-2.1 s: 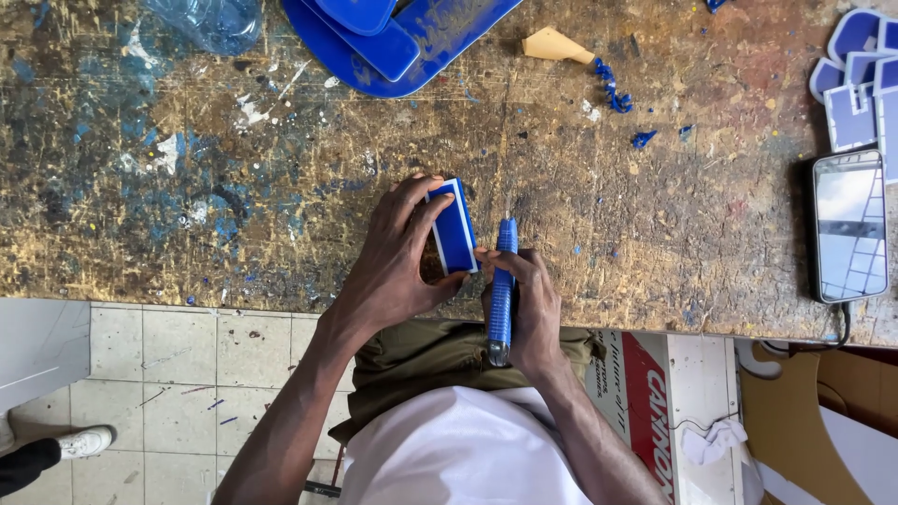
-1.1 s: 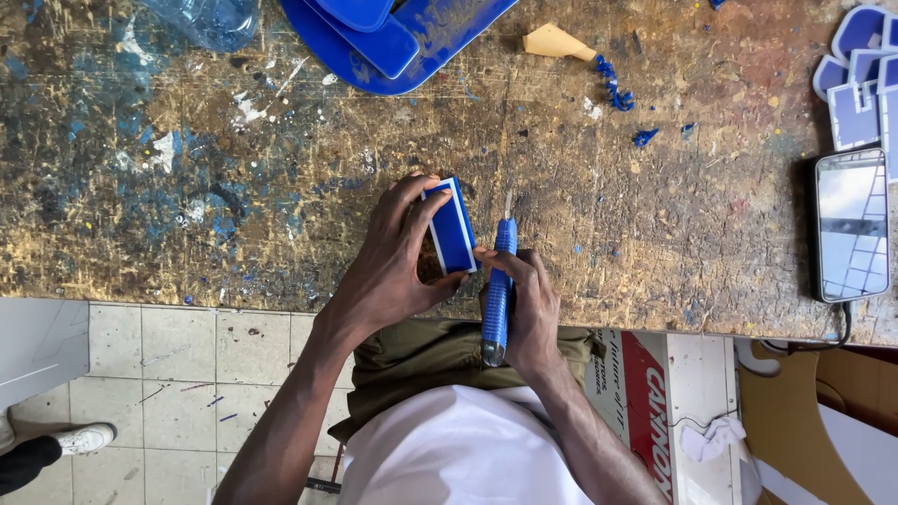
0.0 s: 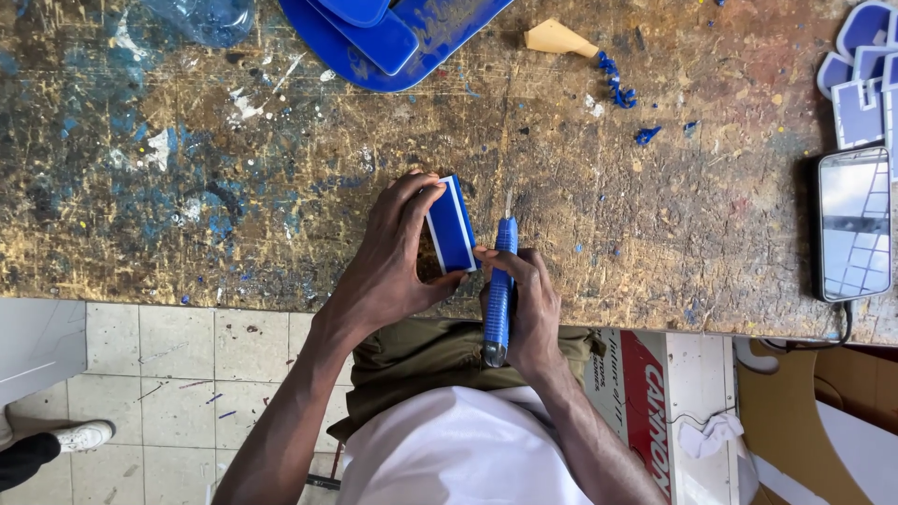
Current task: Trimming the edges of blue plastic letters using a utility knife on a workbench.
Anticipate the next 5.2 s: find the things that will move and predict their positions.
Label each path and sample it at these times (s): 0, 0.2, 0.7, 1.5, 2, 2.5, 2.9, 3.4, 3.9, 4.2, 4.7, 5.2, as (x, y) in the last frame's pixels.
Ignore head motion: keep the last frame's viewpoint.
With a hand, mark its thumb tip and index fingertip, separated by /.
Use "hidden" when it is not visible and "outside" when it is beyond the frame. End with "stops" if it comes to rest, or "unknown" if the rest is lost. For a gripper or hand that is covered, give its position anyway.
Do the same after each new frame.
blue utility knife: (501, 286) (501, 285) (501, 285) (502, 285) (503, 285) (503, 285) (565, 284) (556, 294) (505, 248) (502, 250) (497, 251) (495, 278)
right hand: (487, 281)/(490, 252) (488, 281)/(490, 252) (488, 279)/(489, 249) (489, 280)/(490, 252) (494, 281)/(497, 255) (495, 282)/(495, 254) (524, 280)/(564, 259) (539, 300)/(549, 250) (476, 232)/(481, 207) (470, 235)/(474, 210) (469, 233)/(467, 209) (470, 258)/(466, 233)

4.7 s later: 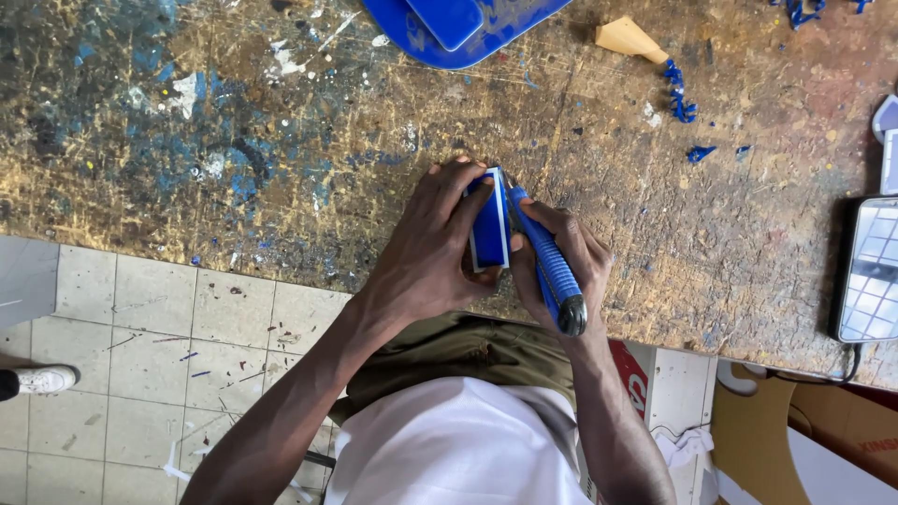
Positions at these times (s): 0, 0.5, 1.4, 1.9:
blue utility knife: (547, 255) (542, 283) (564, 349) (619, 310)
white-bordered blue rectangular letter: (488, 219) (486, 218) (485, 220) (442, 203)
plain blue rectangular plastic piece: hidden hidden (506, 218) (486, 225)
left hand: (494, 273)/(492, 186) (496, 270)/(493, 184) (492, 269)/(491, 187) (455, 259)/(445, 163)
right hand: (519, 233)/(521, 207) (518, 259)/(517, 232) (537, 328)/(536, 302) (595, 302)/(609, 276)

